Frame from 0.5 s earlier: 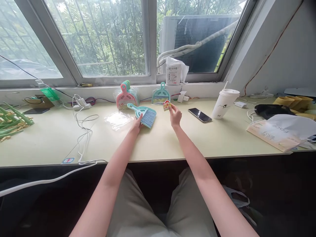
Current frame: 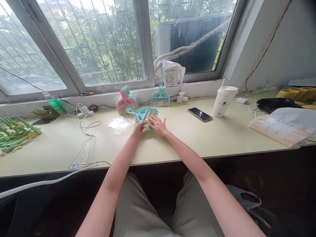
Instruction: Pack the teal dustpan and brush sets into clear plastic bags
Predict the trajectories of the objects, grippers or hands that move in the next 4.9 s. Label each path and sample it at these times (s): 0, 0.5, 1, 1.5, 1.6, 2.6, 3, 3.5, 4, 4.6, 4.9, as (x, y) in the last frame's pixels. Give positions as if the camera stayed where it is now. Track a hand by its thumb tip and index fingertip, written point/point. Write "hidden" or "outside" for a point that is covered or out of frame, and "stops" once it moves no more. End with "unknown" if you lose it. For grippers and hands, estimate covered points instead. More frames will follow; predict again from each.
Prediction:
teal dustpan and brush set: (145, 116) (152, 116) (153, 119) (155, 120) (153, 121) (155, 112) (154, 112) (157, 111) (156, 110) (153, 115) (151, 116)
colorful label card: (150, 118) (155, 117) (156, 119) (158, 120) (155, 121) (158, 116) (158, 115) (159, 114) (159, 114) (155, 118) (154, 118)
clear plastic bag: (120, 124) (120, 124) (128, 124) (130, 118) (134, 116) (143, 109) (145, 109) (149, 106) (148, 106) (142, 112) (143, 114)
left hand: (147, 122)/(144, 117) (146, 117)/(146, 117) (140, 124)/(138, 124) (133, 121)/(134, 118) (137, 120)/(139, 118) (149, 118)/(152, 117) (151, 118)/(157, 119) (155, 121)/(158, 118) (138, 113)/(131, 110) (149, 120)/(152, 116) (152, 121)/(154, 116)
right hand: (148, 124)/(147, 118) (156, 118)/(157, 117) (159, 120)/(159, 118) (160, 121)/(160, 118) (158, 121)/(158, 118) (159, 116)/(161, 114) (159, 115)/(160, 114) (160, 114)/(161, 114) (160, 114)/(161, 114) (155, 118)/(156, 117) (154, 120)/(155, 118)

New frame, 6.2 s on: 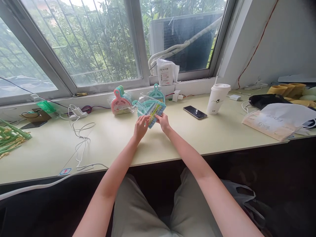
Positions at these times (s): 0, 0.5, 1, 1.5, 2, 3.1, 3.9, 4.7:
teal dustpan and brush set: (151, 109) (151, 108) (144, 111) (138, 119) (144, 112) (151, 111) (150, 111) (140, 113)
colorful label card: (154, 113) (154, 114) (149, 114) (145, 121) (149, 115) (154, 116) (153, 115) (143, 115)
clear plastic bag: (146, 106) (149, 107) (143, 112) (138, 120) (143, 114) (151, 112) (151, 113) (141, 113)
left hand: (148, 120)/(151, 118) (148, 115)/(152, 115) (126, 112)/(139, 107) (132, 112)/(145, 111) (132, 112)/(144, 112) (148, 119)/(148, 116) (147, 120)/(146, 116) (136, 119)/(138, 118)
right hand: (154, 114)/(155, 113) (155, 113)/(157, 113) (151, 114)/(154, 113) (147, 120)/(147, 118) (150, 115)/(151, 113) (156, 116)/(157, 114) (156, 117)/(156, 115) (159, 118)/(157, 112)

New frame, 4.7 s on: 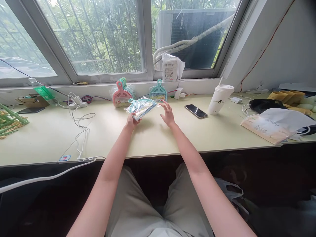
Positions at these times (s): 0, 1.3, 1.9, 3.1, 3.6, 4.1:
teal dustpan and brush set: (142, 107) (153, 106) (122, 101) (121, 98) stops
colorful label card: (144, 110) (154, 112) (124, 108) (121, 104) stops
clear plastic bag: (143, 107) (153, 107) (122, 102) (120, 99) stops
teal dustpan: (159, 92) (159, 92) (159, 92) (157, 96) (147, 110) (145, 114)
small teal brush: (159, 93) (159, 93) (159, 93) (157, 97) (147, 111) (144, 114)
colorful label card: (159, 98) (159, 98) (159, 98) (155, 101) (148, 115) (148, 116)
clear plastic bag: (159, 93) (159, 93) (159, 93) (156, 96) (147, 110) (141, 113)
left hand: (137, 112)/(139, 112) (146, 116)/(145, 114) (118, 111)/(116, 110) (115, 103)/(110, 98) (143, 106)/(138, 103) (138, 113)/(139, 110)
right hand: (161, 114)/(158, 107) (164, 113)/(165, 111) (134, 107)/(133, 104) (162, 102)/(164, 101) (159, 113)/(157, 109) unknown

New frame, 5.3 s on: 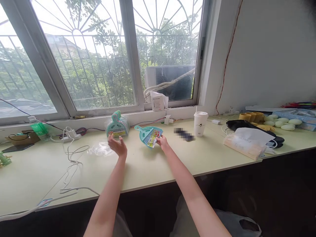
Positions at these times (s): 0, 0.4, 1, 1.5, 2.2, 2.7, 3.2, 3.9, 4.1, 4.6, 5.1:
teal dustpan: (150, 136) (141, 142) (150, 147) (133, 145) (137, 150) (153, 150) (153, 149) (153, 150) (153, 149) (152, 149) (141, 139)
small teal brush: (149, 136) (140, 142) (146, 147) (154, 147) (164, 147) (153, 151) (153, 150) (153, 150) (153, 150) (152, 149) (142, 141)
colorful label card: (154, 138) (147, 146) (163, 136) stops
left hand: (121, 138)/(113, 137) (136, 141)/(129, 138) (141, 140)/(139, 139) (125, 141)/(125, 140) (128, 145)/(126, 147) (139, 148)/(143, 144) (138, 149)/(143, 148) (140, 149)/(145, 148) (140, 149)/(144, 149) (140, 142)/(141, 136) (137, 141)/(136, 138)
right hand: (156, 138)/(157, 134) (149, 143)/(149, 146) (148, 140)/(147, 140) unknown

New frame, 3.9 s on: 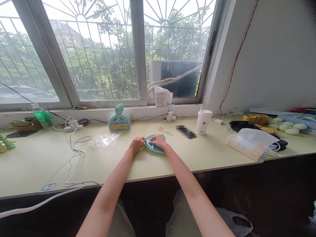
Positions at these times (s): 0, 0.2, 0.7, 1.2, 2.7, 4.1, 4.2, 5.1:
teal dustpan: (155, 144) (155, 144) (153, 143) (143, 133) (144, 135) (144, 130) (145, 131) (152, 132)
small teal brush: (155, 145) (155, 144) (153, 144) (144, 135) (145, 136) (144, 131) (145, 131) (151, 132)
colorful label card: (166, 131) (166, 131) (166, 131) (163, 131) (158, 126) (148, 133) (149, 134) (154, 133)
clear plastic bag: (105, 140) (105, 140) (105, 140) (105, 140) (105, 140) (105, 140) (105, 140) (120, 138)
left hand: (142, 142)/(147, 142) (142, 143)/(146, 143) (142, 136)/(143, 129) (140, 134)/(139, 132) (142, 135)/(139, 134) (144, 136)/(142, 132) (145, 137)/(143, 132) (128, 140)/(132, 138)
right hand: (149, 142)/(150, 142) (149, 142)/(149, 142) (149, 138)/(151, 138) (166, 132)/(166, 129) (159, 128)/(159, 128) (152, 132)/(150, 132) (152, 133)/(151, 132) (156, 134)/(157, 132)

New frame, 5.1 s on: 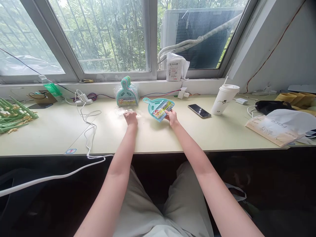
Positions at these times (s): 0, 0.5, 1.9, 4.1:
clear plastic bag: (127, 113) (133, 115) (139, 101) (155, 101)
left hand: (135, 116)/(139, 114) (141, 117)/(140, 114) (143, 108)/(145, 107) (155, 108)/(155, 105)

